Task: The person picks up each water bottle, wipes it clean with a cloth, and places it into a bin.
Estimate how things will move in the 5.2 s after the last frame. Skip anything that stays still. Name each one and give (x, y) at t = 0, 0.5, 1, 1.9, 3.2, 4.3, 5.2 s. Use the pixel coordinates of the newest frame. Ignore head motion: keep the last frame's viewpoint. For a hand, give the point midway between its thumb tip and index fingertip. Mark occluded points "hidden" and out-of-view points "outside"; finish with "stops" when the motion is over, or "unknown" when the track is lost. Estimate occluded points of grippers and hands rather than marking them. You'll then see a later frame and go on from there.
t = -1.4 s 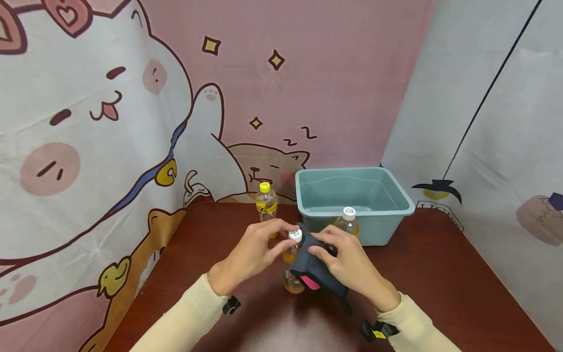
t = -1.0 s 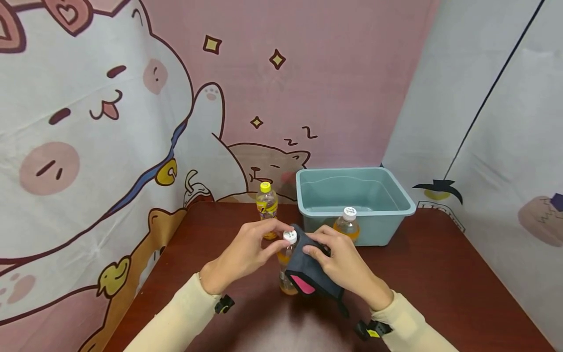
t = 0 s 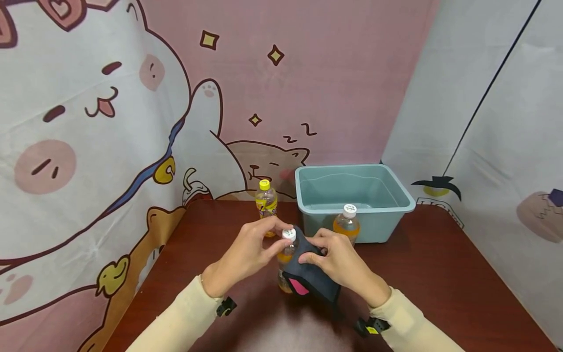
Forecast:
dark gray and pink cloth: (308, 270) (306, 290) (308, 292) (306, 290) (304, 265) (309, 285) (310, 292)
right hand: (306, 252) (306, 269) (306, 282) (303, 270) (307, 244) (310, 258) (305, 272)

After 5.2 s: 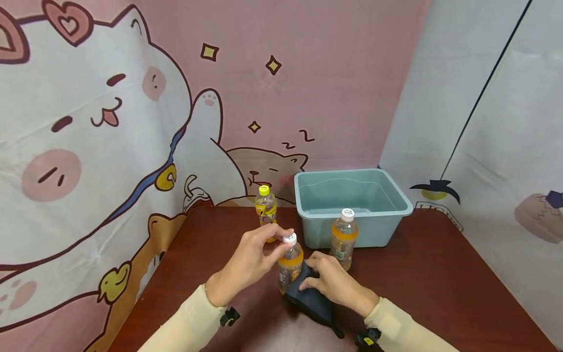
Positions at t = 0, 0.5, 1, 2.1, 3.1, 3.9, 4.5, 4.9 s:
dark gray and pink cloth: (310, 296) (307, 291) (308, 273) (308, 271) (318, 295) (318, 294) (315, 276) (311, 273)
right hand: (305, 276) (304, 269) (306, 254) (303, 249) (308, 275) (308, 273) (307, 254) (302, 248)

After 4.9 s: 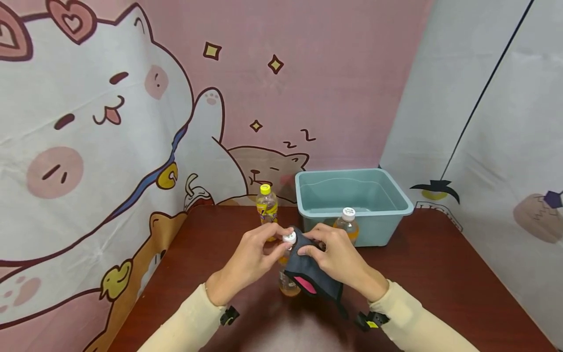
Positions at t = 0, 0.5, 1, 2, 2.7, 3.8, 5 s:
dark gray and pink cloth: (312, 271) (317, 270) (327, 264) (317, 271) (318, 275) (323, 295) (322, 289)
right hand: (303, 246) (312, 248) (322, 245) (308, 247) (312, 251) (314, 281) (311, 265)

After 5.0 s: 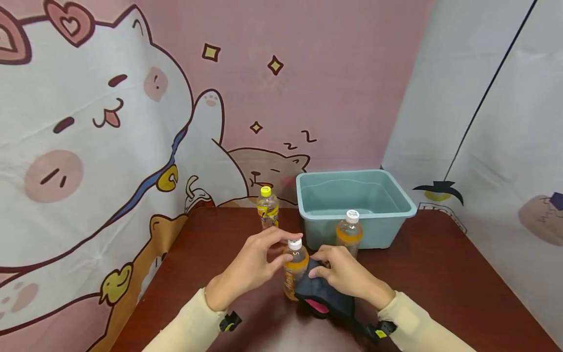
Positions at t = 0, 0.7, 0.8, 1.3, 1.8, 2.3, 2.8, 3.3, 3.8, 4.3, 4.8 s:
dark gray and pink cloth: (323, 292) (318, 275) (317, 274) (312, 276) (312, 277) (319, 289) (322, 300) (320, 287) (315, 274) (316, 274) (322, 285)
right hand: (312, 268) (309, 249) (307, 249) (309, 252) (310, 255) (311, 272) (315, 290) (311, 270) (307, 254) (309, 253) (313, 265)

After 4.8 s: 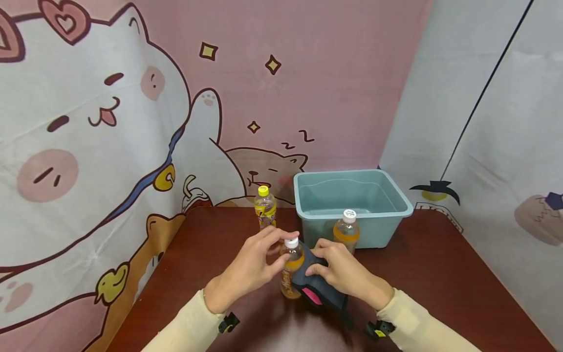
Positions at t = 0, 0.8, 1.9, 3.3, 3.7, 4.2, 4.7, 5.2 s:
dark gray and pink cloth: (318, 285) (320, 300) (319, 290) (322, 273) (326, 272) (323, 272) (320, 275) (322, 280)
right hand: (310, 264) (314, 290) (309, 271) (314, 255) (318, 256) (313, 251) (310, 251) (313, 255)

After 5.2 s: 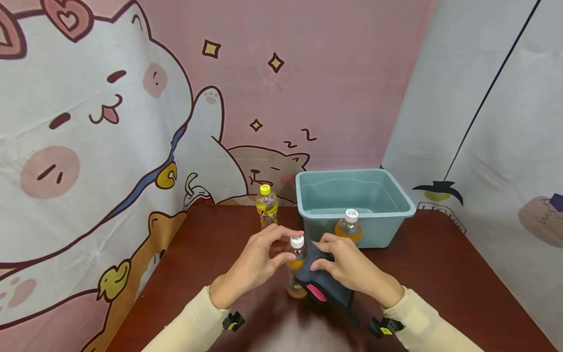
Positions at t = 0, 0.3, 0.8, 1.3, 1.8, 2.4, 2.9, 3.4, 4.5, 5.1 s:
dark gray and pink cloth: (324, 280) (323, 284) (325, 293) (326, 296) (326, 294) (324, 275) (321, 273) (325, 279) (327, 298) (327, 291)
right hand: (315, 255) (315, 263) (315, 280) (322, 286) (316, 280) (315, 254) (313, 250) (316, 257) (317, 285) (317, 274)

